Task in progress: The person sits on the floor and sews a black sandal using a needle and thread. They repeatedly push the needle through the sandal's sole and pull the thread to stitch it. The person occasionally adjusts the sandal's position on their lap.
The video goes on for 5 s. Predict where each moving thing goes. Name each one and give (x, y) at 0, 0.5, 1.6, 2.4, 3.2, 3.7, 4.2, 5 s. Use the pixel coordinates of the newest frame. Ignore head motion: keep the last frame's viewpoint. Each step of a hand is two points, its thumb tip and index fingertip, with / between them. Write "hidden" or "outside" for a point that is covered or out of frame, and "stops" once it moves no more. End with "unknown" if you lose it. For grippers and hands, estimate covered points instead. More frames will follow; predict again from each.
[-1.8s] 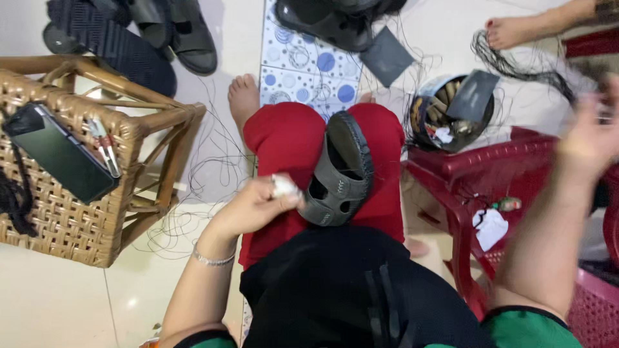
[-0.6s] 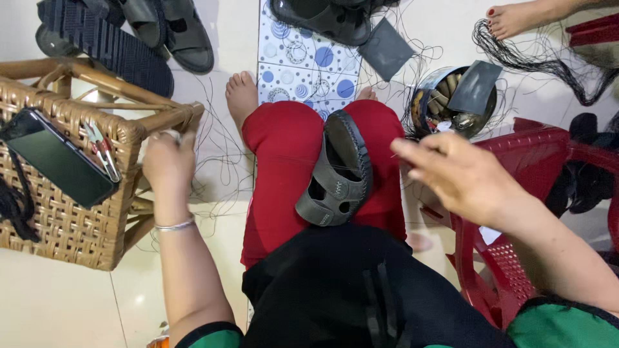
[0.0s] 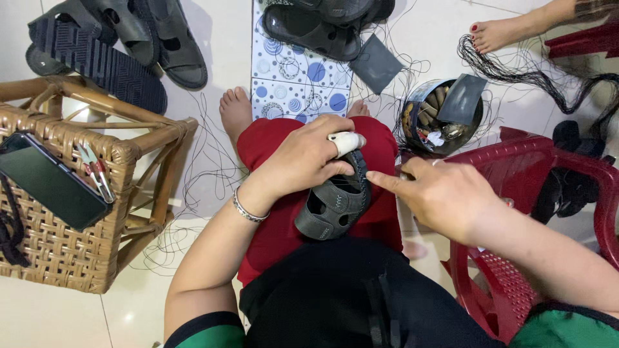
sewing awl needle: (402, 176) (366, 177) (366, 180) (427, 175) (416, 214) (406, 201) (398, 191) (441, 154)
black sewing thread: (259, 172) (255, 175) (287, 179) (386, 180) (377, 196) (388, 178) hidden hidden
left hand: (352, 174)/(355, 141) (353, 172)/(353, 137) (357, 222)/(358, 217) (354, 190)/(356, 142) (327, 165)/(327, 151) (329, 199)/(329, 187) (267, 152)/(308, 142) (289, 183)/(289, 171)
right hand: (415, 199)/(373, 175) (366, 185)/(376, 176) (378, 186)/(379, 180) (414, 185)/(393, 169) (399, 188)/(402, 209) (449, 135)/(444, 140) (379, 189)/(372, 164) (416, 169)/(411, 131)

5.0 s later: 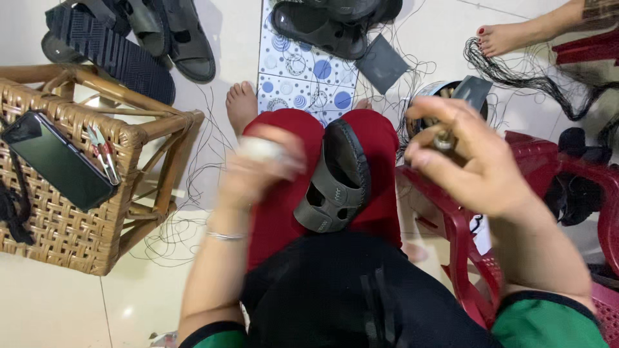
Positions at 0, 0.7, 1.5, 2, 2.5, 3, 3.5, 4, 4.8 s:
black slide sandal: (337, 178) (339, 181) (341, 181) (345, 171) (353, 179) (348, 181) (342, 172) stops
sewing awl needle: (441, 141) (403, 163) (378, 166) (376, 167) (394, 174) (413, 181) (375, 199) (555, 119) (456, 152)
black sewing thread: hidden hidden (261, 158) (271, 167) (328, 169) (380, 170) (351, 192) (329, 175) (299, 151)
left hand: (290, 167)/(291, 156) (349, 156)/(361, 126) (357, 164)/(348, 139) (364, 197)/(364, 191) (354, 168)/(358, 137) (348, 163)/(348, 131) (348, 193)/(342, 153) (304, 193)/(312, 198) (231, 74)/(255, 89)
right hand: (416, 156)/(412, 117) (402, 178)/(374, 162) (377, 173)/(375, 159) (387, 171)/(382, 162) (416, 172)/(378, 152) (402, 152)/(399, 175) (357, 189)/(350, 182) (520, 106)/(530, 78) (419, 117)/(405, 142)

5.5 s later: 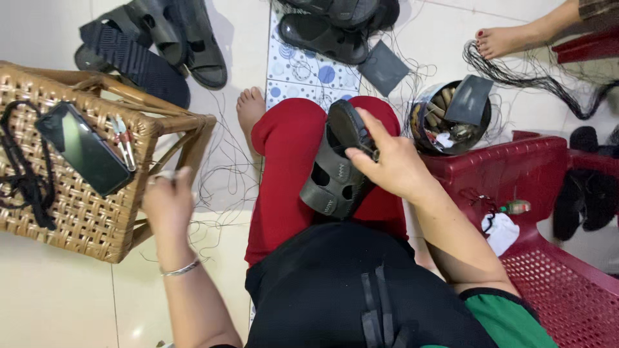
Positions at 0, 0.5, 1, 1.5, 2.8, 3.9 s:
black slide sandal: (340, 160) (380, 193) (346, 162) (339, 159) (350, 151) (340, 153)
sewing awl needle: (373, 155) (462, 177) (387, 181) (410, 164) (375, 162) (364, 170)
black sewing thread: (242, 172) (248, 184) (256, 197) hidden hidden (281, 166)
left hand: (191, 167)/(179, 180) (332, 207)/(324, 176) (217, 208)/(209, 206) (305, 179)/(277, 147) (361, 180)/(353, 112) (344, 175)/(338, 162)
right hand: (353, 158)/(359, 111) (426, 170)/(438, 117) (371, 173)/(389, 133) (406, 171)/(401, 141) (379, 168)/(372, 156) (365, 174)/(357, 152)

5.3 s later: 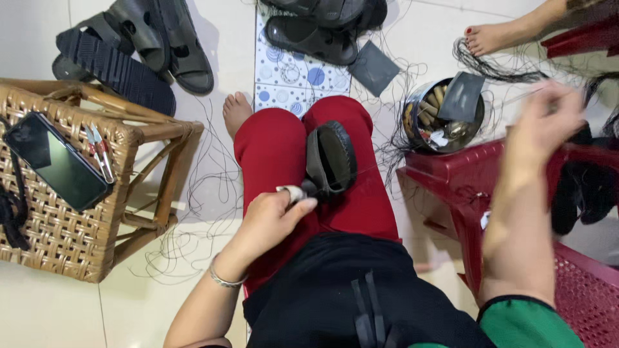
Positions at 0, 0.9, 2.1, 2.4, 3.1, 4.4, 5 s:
black slide sandal: (330, 159) (330, 159) (339, 159) (340, 157) (344, 154) (334, 157) (331, 159)
sewing awl needle: (551, 106) (382, 161) (387, 167) (384, 165) (381, 158) (369, 164) (422, 173)
black sewing thread: (406, 159) (282, 163) hidden hidden (258, 164) (260, 170) (373, 174)
left hand: (311, 201)/(292, 211) (227, 141)/(257, 134) (345, 185)/(337, 114) (346, 186)/(340, 115) (348, 183)/(342, 111) (330, 172)/(327, 146) (318, 164)/(317, 137)
right hand: (530, 93)/(534, 88) (380, 133)/(373, 159) (386, 179)/(361, 168) (390, 177)/(364, 166) (381, 169)/(366, 163) (374, 175)/(352, 154) (428, 182)/(403, 149)

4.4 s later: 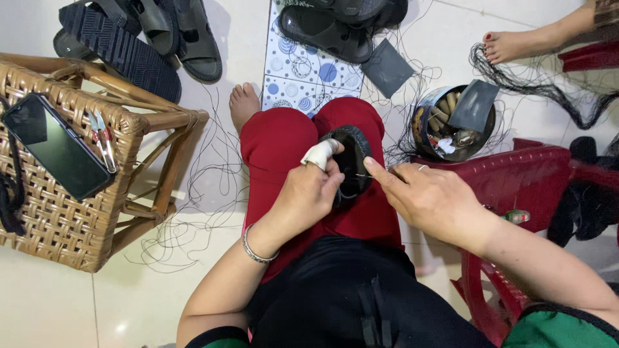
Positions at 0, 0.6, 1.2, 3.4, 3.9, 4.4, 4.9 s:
sewing awl needle: (385, 176) (440, 191) (418, 206) (407, 177) (404, 173) (365, 167) (372, 176)
black sewing thread: (271, 172) (389, 186) (373, 196) (275, 170) (266, 169) (264, 166) (263, 172)
left hand: (343, 179)/(342, 152) (332, 171)/(334, 144) (329, 172)/(327, 152) (173, 150)/(163, 170) (366, 191)/(353, 122) (363, 184)/(355, 118) (350, 194)/(351, 185)
right hand: (390, 187)/(368, 164) (446, 200)/(422, 163) (390, 204)/(391, 205) (411, 196)/(388, 167) (411, 188)/(378, 172) (380, 177)/(380, 167) (379, 179)/(371, 165)

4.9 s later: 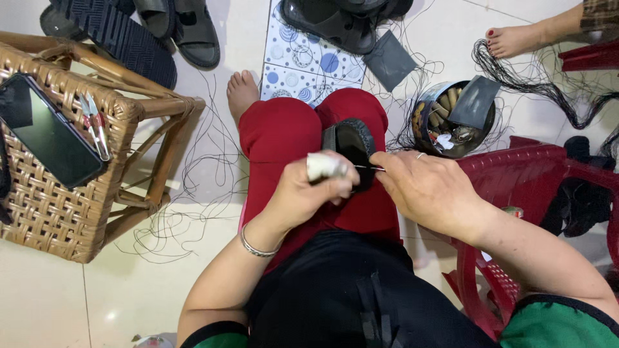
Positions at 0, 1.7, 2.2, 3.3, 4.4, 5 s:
sewing awl needle: (377, 169) hidden (416, 176) (425, 164) (382, 157) (381, 161)
black sewing thread: (266, 162) (398, 170) (282, 162) (287, 160) (267, 151) (277, 157)
left hand: (355, 187)/(356, 178) (307, 210)/(273, 215) (168, 118)/(200, 113) (236, 132)/(217, 116) (371, 177)/(358, 107) (363, 196)/(362, 190)
right hand: (384, 173)/(377, 159) outside/(598, 106) (393, 173)/(388, 185) (442, 166)/(418, 148) (385, 169)/(384, 149) (387, 170)/(380, 148)

